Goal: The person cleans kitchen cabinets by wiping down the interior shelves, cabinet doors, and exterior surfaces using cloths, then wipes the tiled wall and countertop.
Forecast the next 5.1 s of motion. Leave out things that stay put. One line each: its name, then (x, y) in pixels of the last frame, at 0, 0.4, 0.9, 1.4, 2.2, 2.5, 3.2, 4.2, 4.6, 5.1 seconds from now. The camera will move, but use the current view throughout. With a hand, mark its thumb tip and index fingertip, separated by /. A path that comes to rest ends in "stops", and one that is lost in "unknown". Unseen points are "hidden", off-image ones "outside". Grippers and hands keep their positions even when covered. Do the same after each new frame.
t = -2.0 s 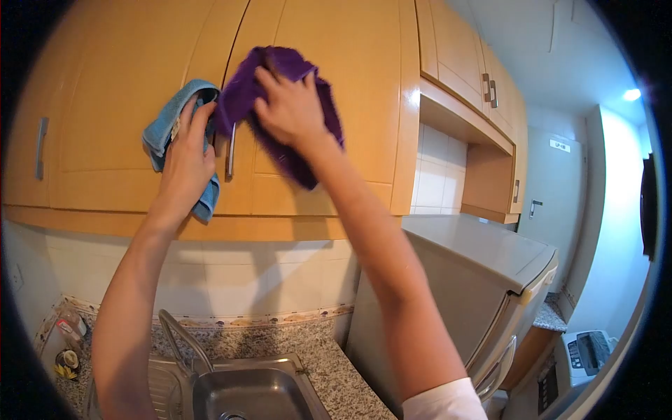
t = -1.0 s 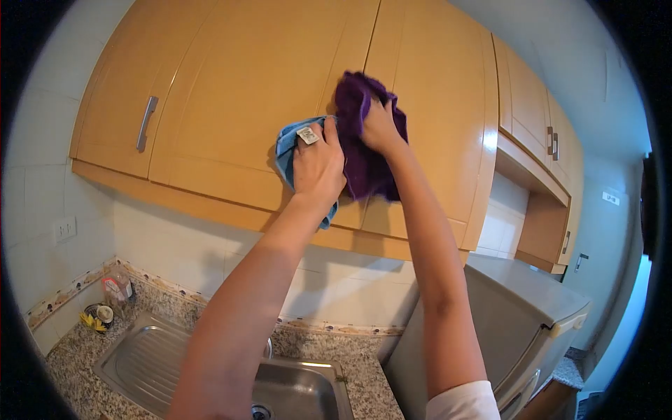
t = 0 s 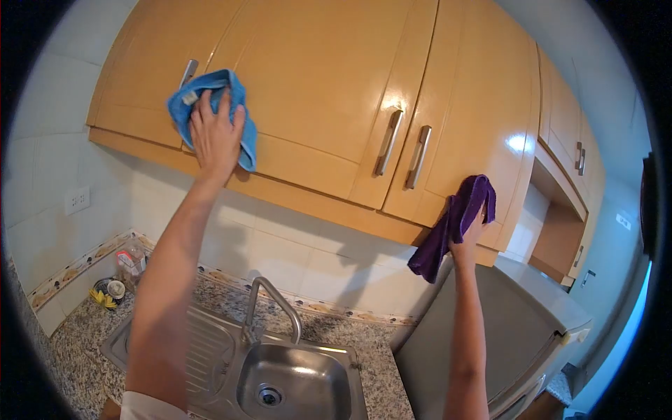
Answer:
blue cloth: (213, 110) (331, 171) (244, 154) (247, 159) (271, 181) (348, 165) (379, 159) stops
purple cloth: (456, 224) (430, 244) (359, 245) (390, 239) (418, 197) (437, 242) (425, 198) (449, 276) (420, 265) (479, 273)
left hand: (242, 107)/(230, 87) (335, 188)/(344, 158) (266, 166)/(260, 130) (267, 166)/(262, 135) (280, 175)/(277, 149) (366, 150)/(353, 138) (397, 138)/(385, 122) (394, 146)/(387, 128) (395, 148)/(390, 128) (395, 150)/(393, 131)
right hand: (453, 199)/(478, 182) (431, 222)/(444, 212) (357, 230)/(370, 206) (387, 227)/(397, 205) (427, 175)/(436, 151) (447, 241)/(442, 223) (445, 196)/(446, 175) (456, 262)/(464, 252) (430, 247)/(447, 239) (504, 249)/(490, 251)

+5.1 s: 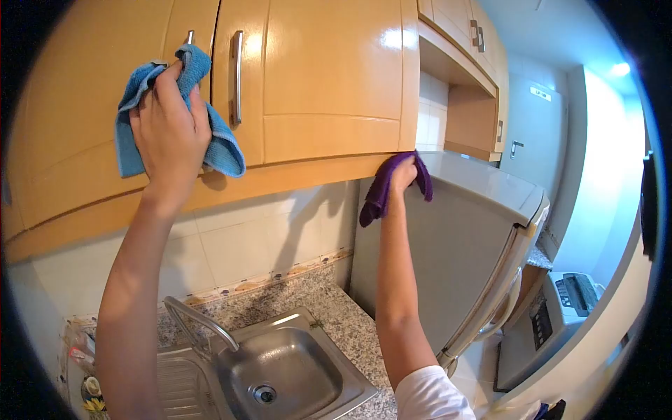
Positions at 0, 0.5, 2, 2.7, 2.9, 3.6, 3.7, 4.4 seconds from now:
blue cloth: (176, 110) (177, 114) (163, 125) (168, 124) (164, 128) hidden hidden hidden
purple cloth: (393, 184) (330, 197) outside outside (252, 89) (440, 149) (500, 168) hidden
wooden cabinet door with white inside: (100, 79) (100, 79) (100, 79) (100, 79) (73, 49) hidden hidden hidden
wooden cabinet door with white inside: (318, 71) (318, 71) (318, 71) (318, 71) outside outside outside (483, 62)
left hand: (193, 86)/(181, 62) (193, 88)/(177, 63) (199, 109)/(172, 68) stops
right hand: (413, 148)/(396, 154) (324, 176)/(327, 154) outside outside (249, 48)/(247, 38) (457, 18)/(430, 14) (532, 47)/(497, 34) (585, 199)/(579, 187)

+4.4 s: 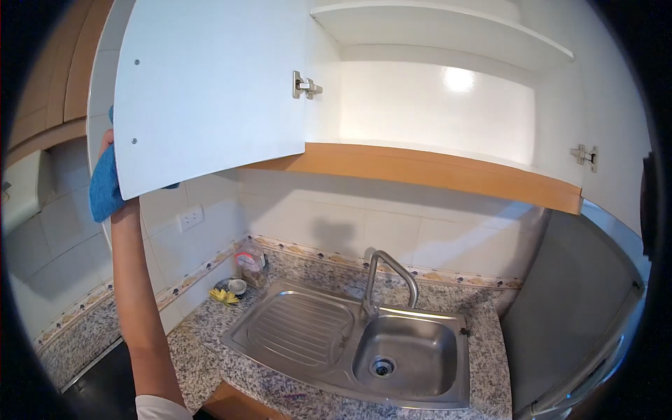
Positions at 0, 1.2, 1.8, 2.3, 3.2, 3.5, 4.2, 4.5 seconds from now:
blue cloth: (105, 184) (154, 100) (167, 107) (170, 95) (159, 81) stops
purple cloth: hidden (213, 119) (185, 11) outside outside outside (248, 17) (246, 2)
wooden cabinet door with white inside: (210, 73) (218, 35) (229, 43) (218, 36) (209, 22) stops
wooden cabinet door with white inside: (614, 131) (595, 88) hidden hidden hidden hidden hidden hidden
left hand: (117, 139)/(125, 128) (142, 122)/(163, 67) (161, 135)/(172, 78) (167, 127)/(178, 72) (156, 107)/(167, 73) unknown

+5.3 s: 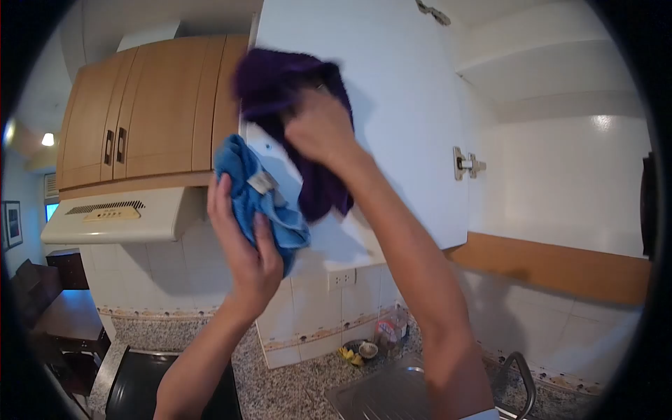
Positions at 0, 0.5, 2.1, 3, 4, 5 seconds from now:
blue cloth: (262, 199) (250, 208) (259, 204) (228, 224) (347, 350) (411, 370)
purple cloth: (296, 121) (359, 139) (328, 264) (311, 332) (406, 399) outside
wooden cabinet door with white inside: (362, 121) (352, 120) (361, 150) (381, 176) stops
left hand: (253, 211)/(226, 173) (241, 213)/(215, 178) (257, 212)/(231, 177) (217, 228)/(207, 194) (329, 325)/(357, 329) (403, 342)/(415, 337)
right hand: (288, 101)/(285, 90) (352, 114)/(346, 94) (328, 258)/(338, 235) (332, 318)/(314, 305) (449, 326)/(430, 344) (454, 371)/(458, 368)

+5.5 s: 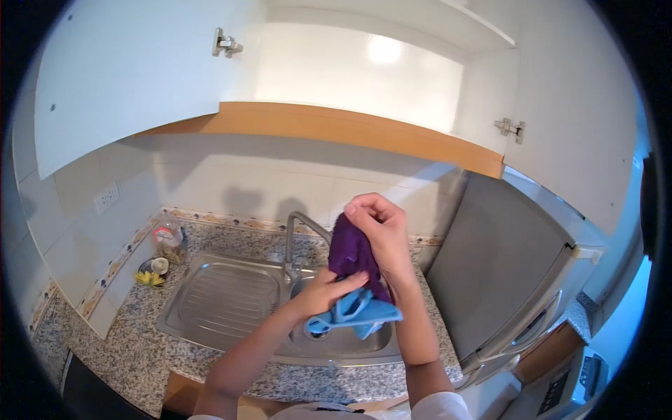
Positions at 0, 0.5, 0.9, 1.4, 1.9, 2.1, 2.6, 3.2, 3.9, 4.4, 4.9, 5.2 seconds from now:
blue cloth: (355, 313) (291, 342) (330, 319) (299, 172) (277, 108) (280, 102) (276, 102) (272, 105) (263, 109) (262, 111) (264, 109) (270, 106)
purple cloth: (354, 252) (309, 309) (348, 286) (492, 154) (393, 114) (463, 130) (340, 120) (485, 130) (488, 91) (502, 80) (498, 119) (477, 67)
left hand: (364, 279)/(367, 262) (305, 319)/(293, 312) (344, 295)/(333, 285) (289, 170)/(271, 153) (273, 93)/(273, 91) (275, 92)/(273, 89) (271, 94)/(270, 88) (263, 96)/(260, 87) (252, 100)/(250, 90) (249, 102)/(247, 91) (251, 100)/(250, 89) (258, 98)/(256, 88)
right hand: (358, 201)/(356, 201) (375, 295)/(378, 286) (384, 276)/(377, 271) (491, 158)/(505, 157) (399, 117)/(400, 110) (460, 128)/(470, 135) (354, 112)/(352, 105) (474, 120)/(479, 117) (490, 83)/(493, 69) (501, 66)/(506, 56) (499, 101)/(502, 97) (483, 52)/(482, 53)

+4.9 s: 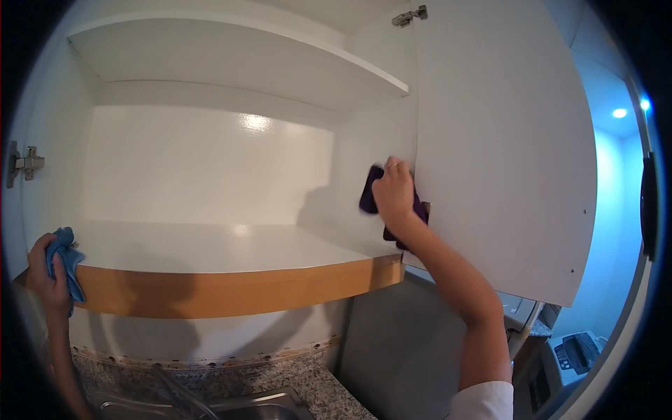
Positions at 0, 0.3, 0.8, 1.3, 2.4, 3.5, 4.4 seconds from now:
blue cloth: (65, 262) (66, 261) (65, 263) (63, 263) (55, 261) (56, 263) (181, 20)
purple cloth: (388, 202) (353, 132) (307, 89) (346, 77) outside (123, 28) (309, 67)
left hand: (49, 251)/(47, 234) (52, 252)/(49, 235) (54, 255)/(49, 238) (55, 255)/(49, 238) (58, 259)/(46, 241) (60, 258)/(49, 244) (196, 24)/outside
right hand: (388, 176)/(392, 169) (361, 109)/(360, 111) (311, 64)/(305, 66) (329, 42)/(329, 49) outside (106, 31)/(113, 9) (281, 39)/(296, 21)

